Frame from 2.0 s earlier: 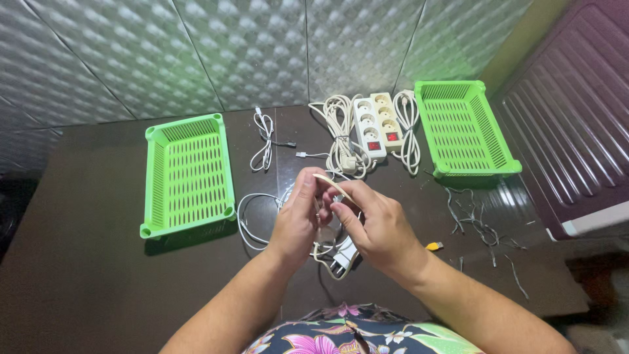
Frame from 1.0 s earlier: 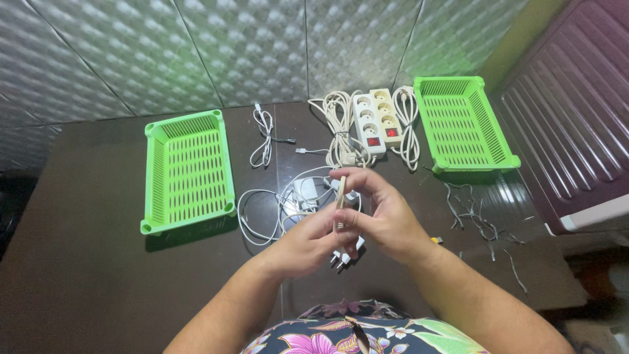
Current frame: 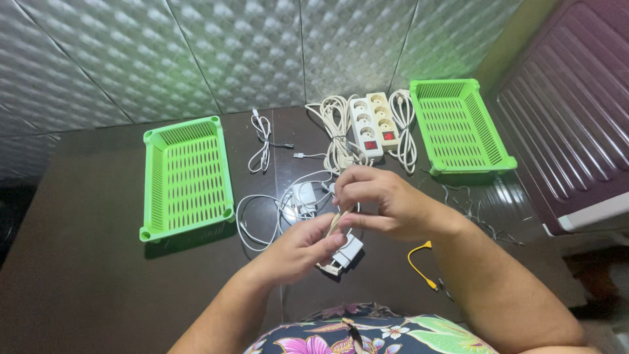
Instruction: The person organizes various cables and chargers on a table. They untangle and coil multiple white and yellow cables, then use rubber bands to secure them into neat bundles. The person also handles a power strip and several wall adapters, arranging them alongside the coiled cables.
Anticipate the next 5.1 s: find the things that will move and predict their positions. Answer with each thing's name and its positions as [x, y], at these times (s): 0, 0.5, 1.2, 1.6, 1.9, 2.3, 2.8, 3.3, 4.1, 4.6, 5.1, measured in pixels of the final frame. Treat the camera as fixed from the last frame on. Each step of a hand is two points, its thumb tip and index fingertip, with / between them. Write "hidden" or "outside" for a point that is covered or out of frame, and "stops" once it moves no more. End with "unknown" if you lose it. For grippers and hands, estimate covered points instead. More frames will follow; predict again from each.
short cream power cord: [336, 221] [337, 185] [316, 190] [340, 210] [339, 201] [337, 203] [327, 211] [340, 200] [346, 159] [364, 250] [291, 176]
left hand: [341, 237]/[352, 233] [330, 200]/[339, 216] [300, 201]/[317, 217] [336, 230]/[347, 220] [338, 222]/[346, 220] [351, 231]/[353, 230] [293, 201]/[314, 198] [295, 217]/[309, 230] [327, 171]/[351, 176] [367, 210]/[382, 209] [283, 165]/[299, 183]
right hand: [343, 224]/[345, 210] [367, 177]/[346, 165] [342, 232]/[346, 220] [345, 216]/[348, 188] [353, 201]/[342, 175] [339, 180]/[331, 163] [390, 164]/[382, 162] [465, 161]/[437, 134] [356, 182]/[358, 145] [387, 164]/[376, 192] [340, 227]/[340, 218]

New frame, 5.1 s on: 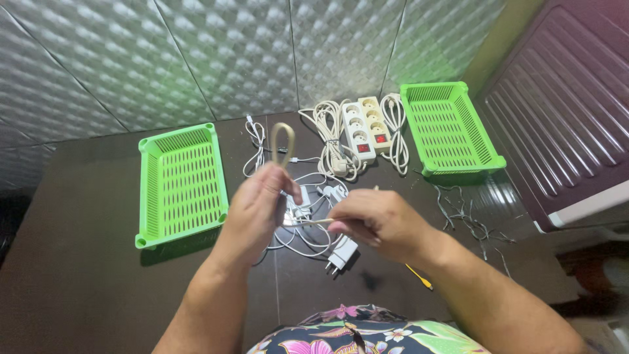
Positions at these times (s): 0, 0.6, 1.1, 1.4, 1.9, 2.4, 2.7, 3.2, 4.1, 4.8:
short cream power cord: [285, 182] [343, 199] [343, 196] [342, 192] [283, 174] [324, 194] [332, 198] [351, 203] [335, 218] [339, 216]
gray tie strip: hidden hidden hidden hidden hidden hidden hidden [417, 182] [425, 181] [346, 234]
left hand: [277, 170]/[293, 188] [333, 214]/[337, 228] [366, 229]/[351, 211] [363, 228]/[357, 209] [280, 175]/[297, 190] [323, 209]/[337, 214] [334, 223]/[347, 198] [349, 222]/[353, 236] [329, 230]/[330, 245] [330, 229]/[338, 240]
right hand: [334, 231]/[334, 222] [336, 209]/[343, 187] [345, 149]/[353, 142] [340, 163]/[341, 153] [316, 245]/[313, 212] [346, 212]/[340, 183] [341, 212]/[337, 166] [346, 189]/[349, 195] [436, 201]/[438, 201] [355, 241]/[352, 232]

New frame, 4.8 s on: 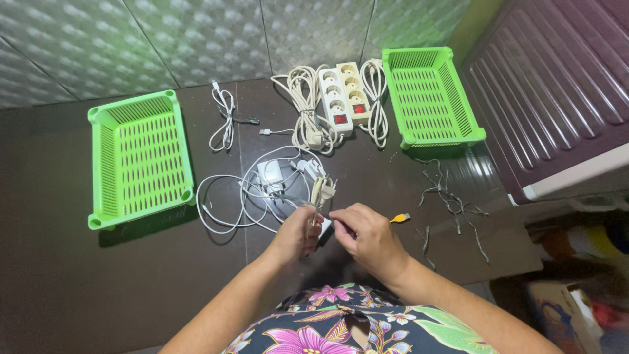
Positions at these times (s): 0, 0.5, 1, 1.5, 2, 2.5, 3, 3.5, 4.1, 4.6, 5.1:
short cream power cord: [320, 197] [318, 200] [347, 231] [313, 190] [341, 229] [334, 236] [306, 239] [320, 241] [326, 243] [318, 240] [310, 257]
gray tie strip: [327, 217] [321, 219] [332, 215] [287, 204] [320, 223] [323, 209] [320, 200] [328, 203] [316, 215] [306, 209] [310, 225]
left hand: [311, 211]/[319, 221] [300, 204]/[311, 220] [331, 228]/[331, 235] [298, 199]/[306, 204] [317, 239]/[320, 231] [317, 215]/[321, 209] [312, 204]/[302, 199] [319, 218]/[316, 210] [319, 222]/[324, 216] [312, 224]/[316, 222] [317, 232]/[314, 228]
right hand: [336, 224]/[333, 215] [344, 230]/[339, 225] [340, 209]/[340, 203] [320, 216]/[319, 217] [325, 212]/[319, 212] [328, 202]/[330, 197] [323, 207]/[326, 183] [326, 201]/[322, 200] [322, 214]/[315, 203] [320, 217]/[308, 204] [321, 226]/[321, 220]

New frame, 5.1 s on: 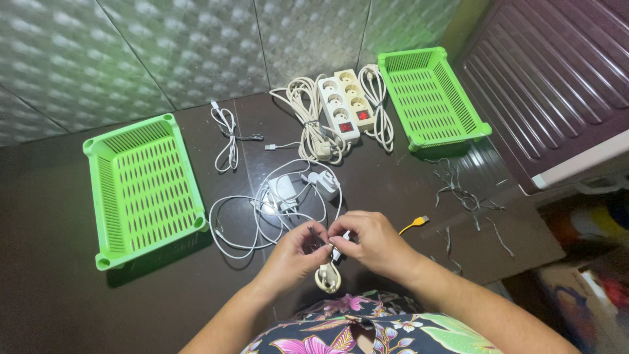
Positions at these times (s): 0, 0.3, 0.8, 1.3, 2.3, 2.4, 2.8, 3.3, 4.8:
short cream power cord: [327, 274] [320, 248] [336, 261] [320, 242] [322, 226] [320, 224] [320, 218] [311, 197] [244, 135]
white USB cable: [255, 203] [255, 203] [255, 203] [255, 203] [255, 203] [255, 203] [255, 203] [255, 203] [336, 128]
gray tie strip: [324, 242] [309, 239] [311, 239] [320, 242] [323, 242] [322, 240] [320, 215] [309, 198] [250, 139]
left hand: [331, 248]/[328, 244] [318, 237]/[316, 236] [321, 243]/[314, 241] [322, 248]/[313, 243] [319, 254]/[316, 250] [321, 250]/[313, 247] [312, 225]/[299, 225] [312, 211]/[311, 201] [264, 157]/[260, 161]
right hand: [335, 242]/[335, 235] [330, 247]/[333, 237] [332, 248]/[331, 240] [328, 244]/[327, 233] [331, 245]/[330, 242] [329, 242]/[329, 237] [345, 219]/[332, 206] [329, 209]/[328, 195] [412, 152]/[407, 147]

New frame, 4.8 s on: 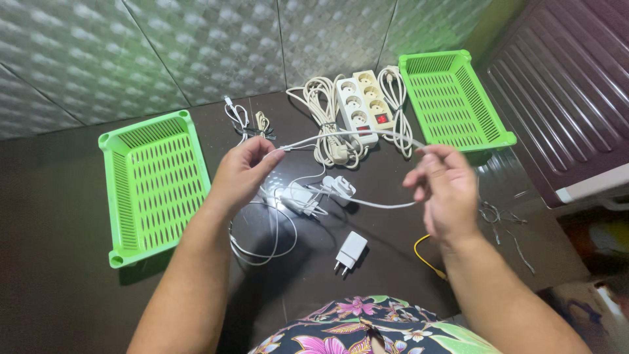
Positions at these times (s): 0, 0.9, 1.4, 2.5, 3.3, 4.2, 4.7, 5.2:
white USB cable: [359, 133] [433, 193] [320, 114] [281, 165] [287, 149] [351, 200] [348, 170] [359, 164]
left hand: [280, 157]/[274, 161] [326, 139]/[329, 148] [220, 77]/[243, 106] [177, 118]/[218, 115] [245, 122]/[280, 115] [336, 219]/[346, 235] [340, 199]/[342, 196] [357, 201]/[353, 205]
right hand: [431, 158]/[425, 153] [491, 153]/[386, 130] [386, 169]/[375, 176] [329, 230]/[326, 187] [336, 189]/[344, 198] [365, 192]/[351, 153] [361, 142]/[373, 139] [356, 88]/[342, 88]

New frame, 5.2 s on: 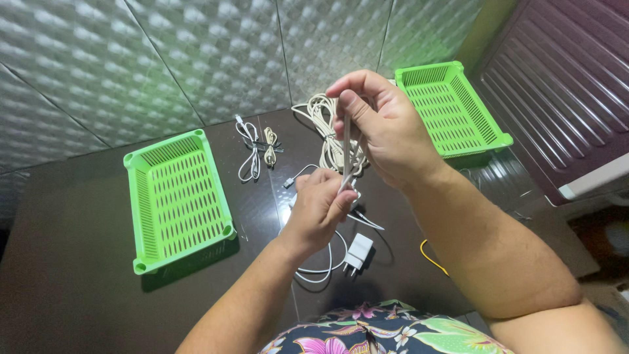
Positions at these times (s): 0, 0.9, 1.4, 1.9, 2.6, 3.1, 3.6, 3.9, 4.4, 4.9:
white USB cable: [347, 157] [325, 188] [331, 205] [339, 185] [309, 191] [313, 191] [314, 194] [329, 191] [340, 195] [342, 198]
gray tie strip: hidden hidden hidden hidden [440, 194] [421, 180] [445, 179] [363, 192] [340, 212] [345, 215]
left hand: [352, 196]/[349, 201] [322, 215]/[331, 231] [321, 225]/[313, 248] [332, 197]/[340, 213] [304, 203]/[310, 219] [307, 205]/[314, 223] [310, 207]/[317, 224] [323, 208]/[337, 220] [326, 208]/[339, 225] [328, 211]/[352, 214]
right hand: [340, 91]/[330, 92] [339, 180]/[344, 165] [335, 187]/[333, 176] [356, 168]/[342, 150] [449, 203]/[451, 195] [436, 184]/[430, 173] [446, 185]/[451, 183] [379, 196]/[381, 193] [345, 219]/[347, 213] [359, 221]/[358, 221]

